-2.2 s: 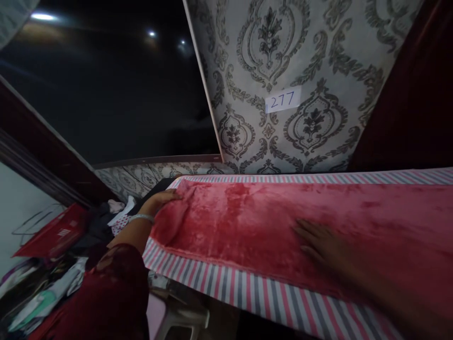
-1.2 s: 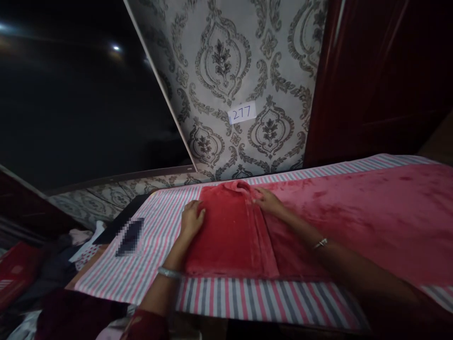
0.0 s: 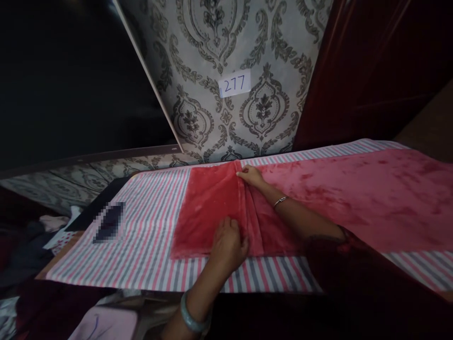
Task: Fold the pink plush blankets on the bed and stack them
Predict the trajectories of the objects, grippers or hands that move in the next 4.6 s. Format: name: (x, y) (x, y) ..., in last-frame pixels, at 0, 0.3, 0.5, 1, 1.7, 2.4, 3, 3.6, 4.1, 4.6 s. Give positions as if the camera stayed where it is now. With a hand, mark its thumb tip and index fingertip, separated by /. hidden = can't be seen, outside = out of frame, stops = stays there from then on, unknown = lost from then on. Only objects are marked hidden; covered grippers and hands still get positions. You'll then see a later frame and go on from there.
pink plush blanket: (315, 203) (317, 203) (318, 201) (312, 199) (311, 199) (303, 204) (294, 205) (273, 198) (259, 210) (225, 209)
left hand: (243, 235)/(240, 230) (241, 230)/(245, 234) (254, 237)/(257, 240) (258, 238)/(259, 242) (269, 251)/(268, 246) (256, 248)/(250, 220) (222, 234)/(211, 213) (223, 237)/(212, 213) (185, 228)/(189, 224) (182, 238)/(178, 218)
right hand: (238, 174)/(240, 174) (240, 177)/(242, 177) (240, 176)/(242, 175) (240, 172)/(236, 159) (246, 174)/(245, 164) (231, 187)/(237, 175) (229, 197)/(234, 182) (195, 189)/(196, 178) (214, 177)/(215, 174) unknown

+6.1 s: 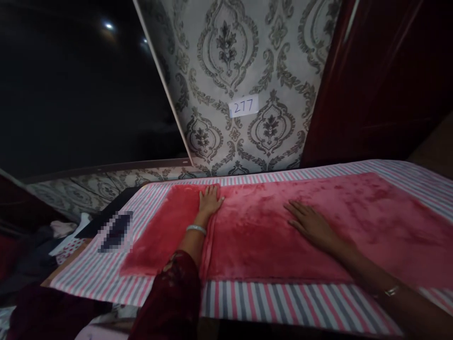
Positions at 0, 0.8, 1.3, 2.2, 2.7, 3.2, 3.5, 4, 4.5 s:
pink plush blanket: (273, 231) (246, 212) (250, 223) (258, 216) (266, 214) (274, 219) (278, 220) (277, 219) (273, 215)
left hand: (222, 194)/(216, 185) (221, 190)/(218, 180) (247, 189)/(240, 178) (298, 207)/(299, 194) (289, 177)/(286, 176) (277, 175)/(272, 180) (276, 175)/(271, 180) (274, 176)/(265, 181) (275, 175)/(266, 180)
right hand: (288, 219)/(284, 206) (408, 198)/(416, 193) (438, 219)/(447, 227) (440, 220)/outside (421, 187)/(425, 193) unknown

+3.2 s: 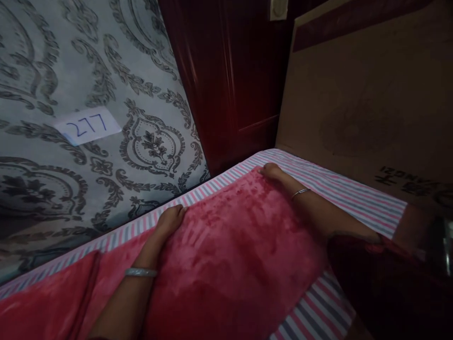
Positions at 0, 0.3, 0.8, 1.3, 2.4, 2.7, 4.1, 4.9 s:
pink plush blanket: (195, 269) (200, 267) (197, 269) (190, 268) outside outside outside outside
left hand: (185, 207)/(184, 214) (185, 208)/(183, 213) (182, 210)/(177, 218) (183, 209)/(178, 216) (167, 217)/(185, 220) (164, 240)/(175, 245) (133, 278)/(122, 250) outside/(94, 333)

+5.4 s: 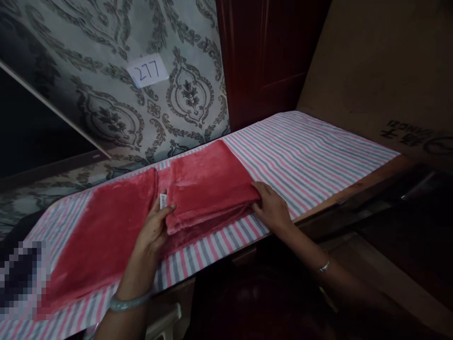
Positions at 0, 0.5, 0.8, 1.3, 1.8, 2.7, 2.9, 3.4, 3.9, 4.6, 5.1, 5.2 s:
pink plush blanket: (159, 212) (164, 215) (166, 214) (171, 215) (165, 212) (173, 218) (174, 216) stops
left hand: (178, 206)/(169, 188) (180, 207)/(167, 194) (179, 174)/(162, 170) (178, 169)/(169, 157) (229, 155)/(225, 147) (206, 168)/(202, 159) (198, 170)/(196, 161) (155, 227)/(148, 208) (149, 228)/(153, 208) (167, 186)/(159, 176) (182, 177)/(179, 166) (186, 172)/(179, 163)
right hand: (256, 202)/(251, 184) (261, 205)/(251, 187) (260, 205)/(252, 184) (260, 205)/(251, 187) (226, 210)/(218, 189) stops

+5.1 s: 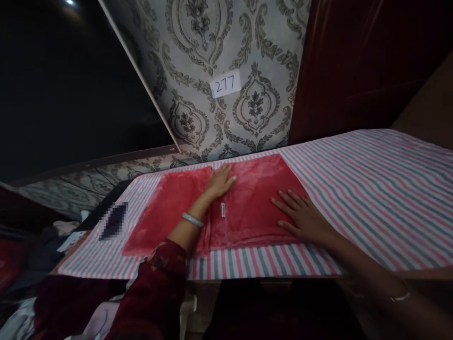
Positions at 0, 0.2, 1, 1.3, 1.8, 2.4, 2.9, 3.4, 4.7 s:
pink plush blanket: (219, 208) (219, 209) (220, 213) (217, 208) (227, 208) (220, 212) (259, 199) (253, 205) (258, 192)
left hand: (234, 177)/(231, 166) (237, 173)/(231, 163) (229, 166)/(224, 158) (221, 162)/(218, 157) (150, 203)/(146, 203) (147, 205)/(152, 198) (275, 163)/(277, 152) (218, 170)/(216, 168) (217, 220)/(213, 215)
right hand: (277, 221)/(271, 200) (277, 220)/(271, 200) (265, 216)/(260, 194) (266, 215)/(260, 195) (237, 248)/(228, 223) (195, 194)/(194, 190) (285, 157)/(261, 164) (282, 169)/(276, 161) (281, 153)/(286, 141)

